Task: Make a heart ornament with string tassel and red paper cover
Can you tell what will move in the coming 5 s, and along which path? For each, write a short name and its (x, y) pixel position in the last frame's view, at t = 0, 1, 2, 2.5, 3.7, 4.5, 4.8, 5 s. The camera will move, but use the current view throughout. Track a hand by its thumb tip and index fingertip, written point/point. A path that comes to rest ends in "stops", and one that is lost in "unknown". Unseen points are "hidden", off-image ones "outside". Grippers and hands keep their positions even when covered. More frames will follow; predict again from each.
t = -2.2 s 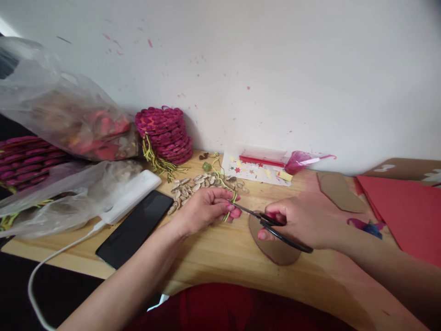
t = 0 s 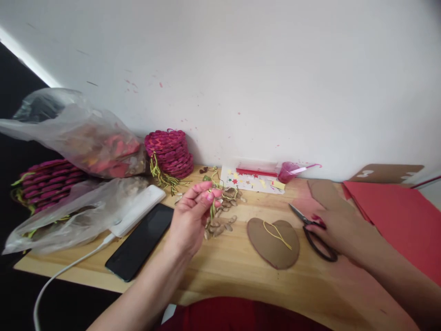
short bunch of yellow-green string: (213, 208) (245, 235) (249, 244) (238, 251) (260, 200) (270, 207) (271, 207) (280, 201)
long yellow-green string: (229, 193) (222, 177) (175, 183) (192, 171) (208, 174) stops
left hand: (217, 194)/(210, 186) (253, 232)/(256, 229) (254, 243)/(258, 240) (255, 238)/(257, 233) (257, 177)/(245, 168) (271, 197)/(264, 188) (268, 196)/(264, 189) (265, 191)/(265, 199)

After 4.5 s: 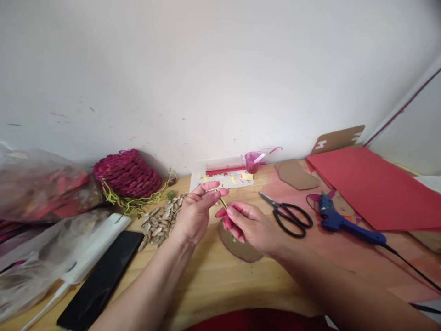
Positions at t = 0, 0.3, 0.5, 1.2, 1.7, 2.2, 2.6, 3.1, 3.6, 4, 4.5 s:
short bunch of yellow-green string: (224, 203) (228, 203) (234, 193) (239, 197) (237, 195) (236, 195) (242, 197) (245, 202) (260, 197) (243, 211) (241, 206)
left hand: (222, 193)/(218, 185) (223, 192)/(222, 186) (220, 188)/(226, 195) (219, 186)/(224, 192) (224, 190)/(227, 187) (242, 203)/(244, 211) (244, 205)/(244, 214) (247, 207)/(248, 217) (245, 218)/(244, 226) (241, 210)/(245, 195) (246, 206)/(246, 223)
right hand: (224, 207)/(220, 219) (227, 204)/(226, 218) (234, 196)/(231, 209) (241, 191)/(237, 201) (237, 194)/(234, 203) (237, 195)/(229, 201) (248, 182)/(237, 189) (246, 184)/(239, 193) (275, 166)/(262, 174) (244, 197)/(230, 198) (245, 191)/(233, 196)

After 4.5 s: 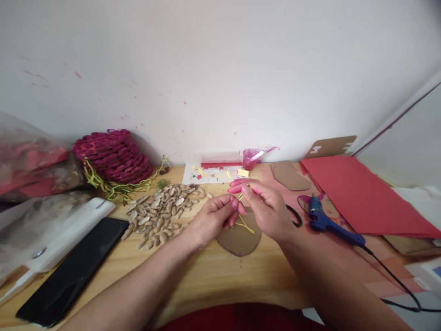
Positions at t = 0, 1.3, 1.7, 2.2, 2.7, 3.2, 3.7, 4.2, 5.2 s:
short bunch of yellow-green string: (238, 200) (236, 211) (237, 206) (239, 202) (241, 197) (240, 195) (228, 190) (220, 196) (218, 199)
left hand: (244, 200)/(242, 217) (230, 187)/(234, 196) (238, 198)/(242, 201) (239, 200)/(243, 204) (242, 205)/(240, 207) (240, 205)/(237, 206) (226, 188)/(223, 188) (212, 183)/(216, 182) (215, 182)/(218, 183)
right hand: (245, 184)/(232, 189) (240, 189)/(226, 195) (240, 188)/(228, 194) (247, 179)/(237, 185) (247, 178)/(241, 185) (248, 177)/(242, 183) (235, 187)/(229, 189) (226, 196)/(220, 196) (220, 204)/(220, 209)

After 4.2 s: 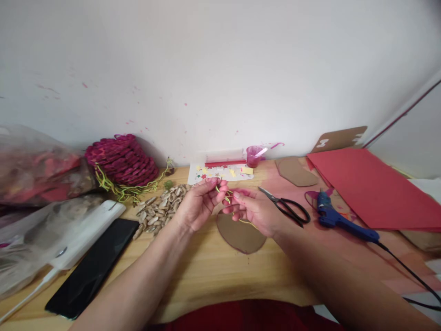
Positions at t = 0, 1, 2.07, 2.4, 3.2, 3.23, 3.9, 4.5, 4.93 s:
short bunch of yellow-green string: (225, 195) (223, 198) (224, 196) (225, 199) (238, 184) stops
left hand: (217, 182)/(220, 181) (219, 181)/(222, 182) (226, 182)/(229, 185) (228, 186)/(228, 184) (240, 194)/(236, 194) stops
right hand: (230, 194)/(225, 195) (225, 202)/(225, 208) (225, 203)/(226, 214) (226, 203)/(228, 212) (235, 191)/(233, 191) (236, 191)/(234, 190) (237, 190)/(237, 192) (238, 190)/(239, 192) (239, 186)/(240, 190)

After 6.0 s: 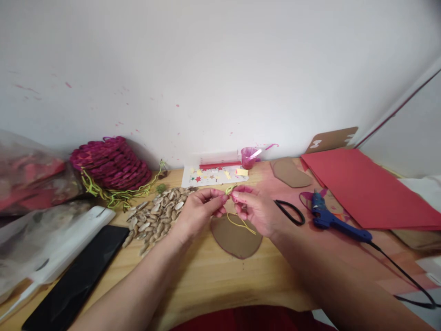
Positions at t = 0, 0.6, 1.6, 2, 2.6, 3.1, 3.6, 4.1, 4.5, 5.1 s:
short bunch of yellow-green string: (229, 190) (229, 191) (223, 189) (226, 190) (220, 190) (235, 198) (235, 193) stops
left hand: (232, 197)/(227, 199) (231, 196)/(227, 200) (225, 191)/(221, 194) (230, 194)/(226, 198) (225, 191)/(221, 194) (235, 201)/(232, 200) (233, 198)/(222, 200) (232, 197)/(221, 199) (232, 196)/(223, 198) (221, 188)/(225, 195)
right hand: (231, 194)/(235, 196) (230, 194)/(232, 196) (231, 190)/(230, 196) (229, 192)/(230, 194) (266, 163)/(270, 166) (220, 207)/(226, 212) (228, 197)/(225, 197) (226, 199)/(222, 196) (226, 194)/(223, 198) (227, 192)/(224, 194)

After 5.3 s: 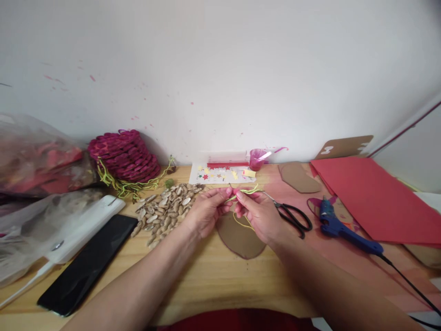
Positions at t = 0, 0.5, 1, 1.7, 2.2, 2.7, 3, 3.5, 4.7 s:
short bunch of yellow-green string: (240, 193) (240, 195) (235, 203) (235, 204) (236, 208) (243, 207) (239, 208) (239, 208) (243, 199)
left hand: (233, 188)/(232, 192) (238, 193)/(233, 195) (240, 195)/(235, 195) (241, 202)/(237, 202) (243, 201)/(236, 196) (250, 213)/(246, 208) (249, 212)/(247, 208) (248, 209)/(246, 210) (239, 206)/(238, 189)
right hand: (235, 192)/(232, 197) (235, 191)/(236, 203) (234, 198)/(236, 203) (233, 200)/(234, 197) (238, 193)/(242, 199) (241, 189)/(246, 193) (241, 188)/(247, 193) (244, 186)/(248, 191) (248, 186)/(250, 191)

